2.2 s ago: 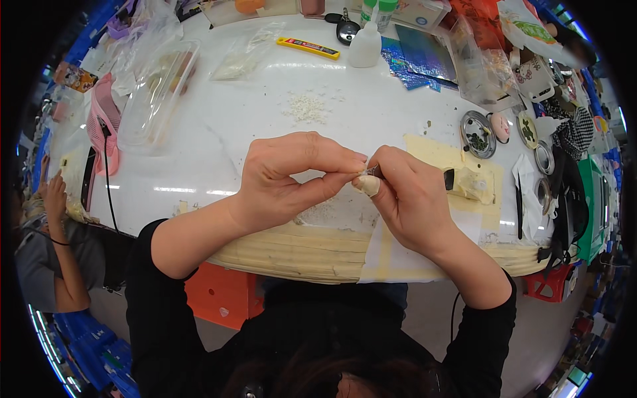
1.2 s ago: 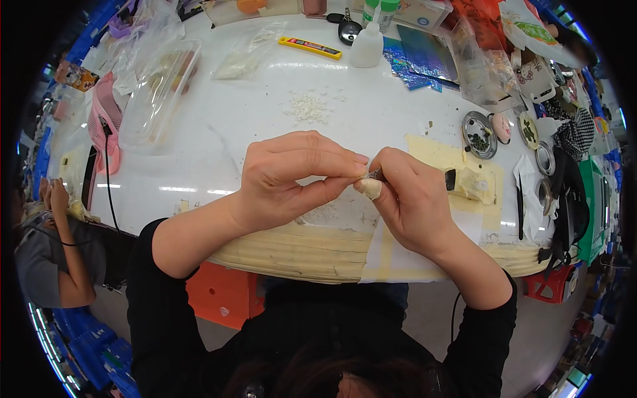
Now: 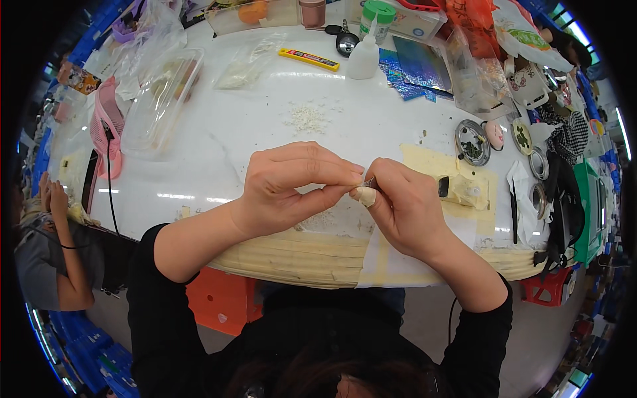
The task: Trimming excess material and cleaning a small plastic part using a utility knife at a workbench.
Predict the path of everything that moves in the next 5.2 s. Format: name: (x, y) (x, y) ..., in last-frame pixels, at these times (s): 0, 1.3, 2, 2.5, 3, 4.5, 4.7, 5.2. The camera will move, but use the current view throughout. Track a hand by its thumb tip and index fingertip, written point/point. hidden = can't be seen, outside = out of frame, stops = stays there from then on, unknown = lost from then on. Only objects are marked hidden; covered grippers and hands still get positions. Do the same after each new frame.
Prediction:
metal utility knife blade: (370, 183) (449, 150) hidden hidden hidden (552, 193) (543, 197) (557, 229)
tiny white plastic part: (360, 184) (343, 149) hidden hidden hidden hidden hidden hidden
left hand: (341, 184)/(354, 180) (335, 160)/(335, 155) (343, 185)/(348, 183) (346, 187)/(345, 183) (346, 188)/(344, 185) (299, 100)/(294, 100) (293, 90)/(284, 96) (200, 285)/(201, 276)
right hand: (355, 193)/(372, 186) (402, 137)/(405, 122) outside outside outside (514, 146)/(502, 153) (506, 154)/(496, 163) (543, 194)/(533, 196)

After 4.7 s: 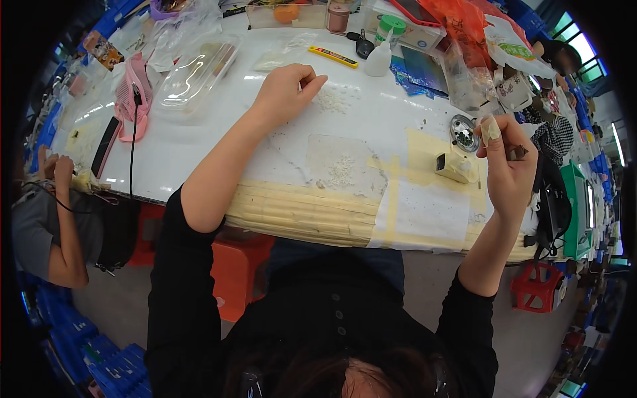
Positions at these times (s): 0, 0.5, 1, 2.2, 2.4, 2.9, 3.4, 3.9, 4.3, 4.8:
metal utility knife blade: (518, 152) (538, 189) (551, 194) (445, 134) (447, 144) (437, 150) (419, 146) (397, 131) (393, 122) (384, 177)
left hand: (319, 80)/(310, 85) (211, 249)/(214, 239) (266, 254)/(270, 254) (262, 189)/(281, 179) (271, 190)/(294, 179) (258, 186)/(286, 176) (264, 187)/(291, 181) (283, 264)/(293, 258) (348, 151)/(342, 148) (347, 167)/(345, 159)
right hand: (485, 121)/(479, 131) (521, 160)/(514, 165) (533, 164)/(524, 172) (419, 131)/(425, 122) (423, 136)/(428, 129) (415, 145)/(420, 137) (401, 146)/(403, 136) (380, 140)/(385, 130) (375, 131)/(381, 122) (375, 172)/(370, 154)

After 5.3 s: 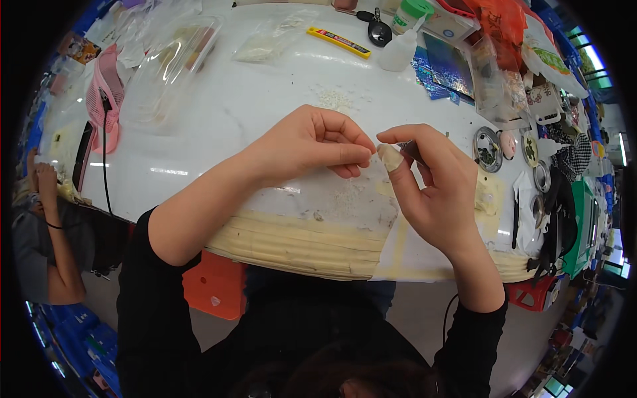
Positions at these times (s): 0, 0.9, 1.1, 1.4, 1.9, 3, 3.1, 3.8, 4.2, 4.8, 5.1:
metal utility knife blade: (409, 149) (400, 173) (407, 169) (417, 182) (415, 176) (412, 172) (410, 172) (407, 175) (402, 182) (408, 170) (404, 177)
tiny white plastic part: (373, 153) (373, 157) (377, 159) (375, 172) (376, 156) (372, 158) (372, 158) (372, 160) (375, 159) (371, 152) (375, 159)
left hand: (364, 154)/(366, 154) (364, 159)/(371, 152) (363, 164)/(374, 156) (365, 168)/(371, 166) (363, 150)/(371, 149) (361, 163)/(361, 123) (361, 164)/(362, 124) (367, 164)/(366, 124) (367, 163)/(373, 157) (363, 155)/(374, 153) (362, 165)/(373, 160)
right hand: (395, 161)/(391, 142) (386, 171)/(385, 162) (391, 173)/(390, 163) (391, 184)/(391, 171) (397, 175)/(389, 156) (393, 173)/(386, 159) (393, 174)/(386, 160) (393, 175)/(381, 155) (395, 175)/(386, 155) (397, 173)/(385, 144) (394, 174)/(387, 155)

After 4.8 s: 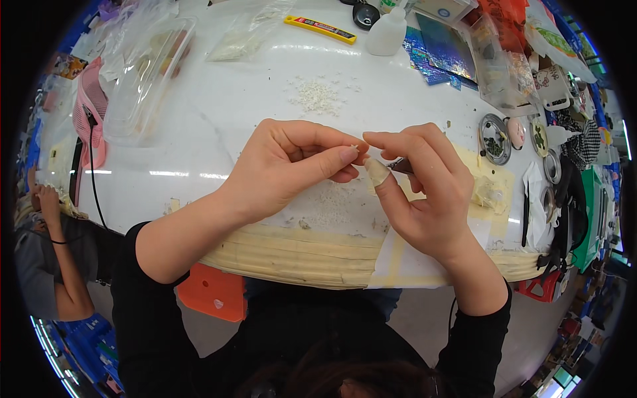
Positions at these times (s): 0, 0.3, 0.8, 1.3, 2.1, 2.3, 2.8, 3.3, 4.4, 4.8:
metal utility knife blade: (400, 166) (396, 175) (384, 164) (389, 152) (377, 162) (377, 162) (379, 169) (378, 178) (377, 168) (409, 157)
tiny white plastic part: (356, 147) (362, 156) (364, 162) (361, 155) (368, 164) (368, 164) (366, 173) (365, 174) (367, 170) (359, 150)
left hand: (347, 152)/(361, 149) (347, 163)/(361, 157) (344, 170)/(351, 163) (342, 165)/(349, 159) (341, 167)/(362, 155) (340, 167)/(363, 155) (341, 171)/(361, 164) (341, 175)/(354, 169) (342, 171)/(362, 165) (347, 159)/(349, 157)
right hand: (389, 169)/(370, 138) (385, 171)/(374, 151) (381, 171)/(373, 154) (368, 179)/(382, 156) (369, 175)/(382, 169) (360, 173)/(382, 170) (366, 180)/(380, 173) (361, 188)/(383, 179) (359, 182)/(382, 175) (391, 167)/(378, 145)

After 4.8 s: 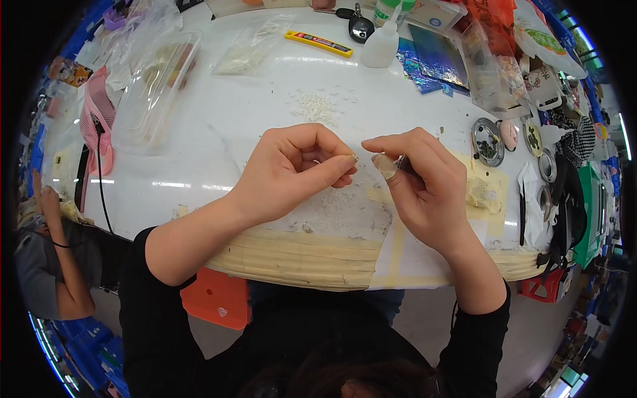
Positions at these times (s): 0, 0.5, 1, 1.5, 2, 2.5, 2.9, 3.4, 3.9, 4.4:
metal utility knife blade: (402, 162) (401, 175) (408, 178) (404, 174) (378, 167) (374, 172) (373, 173) (392, 156) (363, 179) (400, 163)
tiny white plastic part: (355, 157) (360, 164) (358, 161) (358, 164) (352, 161) (360, 172) (358, 175) (338, 132) hidden hidden
left hand: (345, 166)/(347, 164) (348, 163)/(358, 170) (347, 161)/(351, 168) (344, 170)/(348, 166) (344, 165)/(345, 166) (341, 177)/(352, 168) (339, 175)/(353, 167) (329, 139)/(330, 133) (315, 112)/(320, 107) (351, 163)/(367, 156)
right hand: (386, 172)/(373, 152) (382, 177)/(360, 155) (381, 178)/(366, 160) (376, 179)/(372, 165) (365, 186)/(386, 176) (368, 180)/(386, 175) (370, 181)/(385, 177) (381, 172)/(395, 164) (377, 186)/(368, 175) (384, 177)/(379, 164)

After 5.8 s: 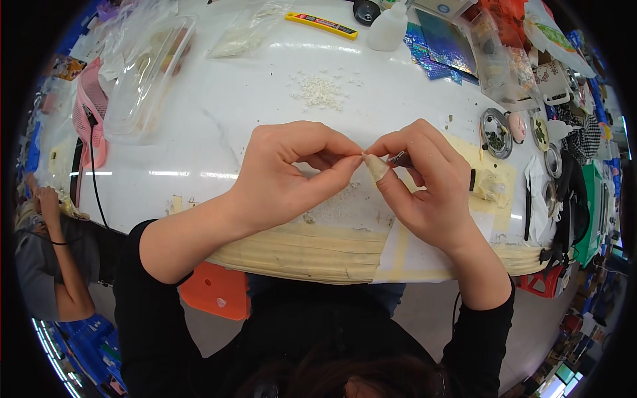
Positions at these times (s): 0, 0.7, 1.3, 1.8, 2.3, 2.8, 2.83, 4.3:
metal utility knife blade: (399, 160) (394, 154) (383, 157) (380, 157) (378, 159) (384, 154) (384, 154) (379, 157)
left hand: (348, 163)/(355, 157) (348, 165)/(358, 156) (345, 161)/(360, 152) (345, 161)/(362, 151) (344, 159)/(359, 152) (350, 145)/(352, 152) (349, 145)/(352, 152) (345, 166)/(359, 156)
right hand: (381, 164)/(380, 151) (377, 168)/(380, 150) (369, 167)/(393, 162) (371, 163)/(393, 162) (376, 165)/(390, 163) (379, 163)/(396, 161) (379, 163)/(396, 161) (375, 168)/(389, 164)

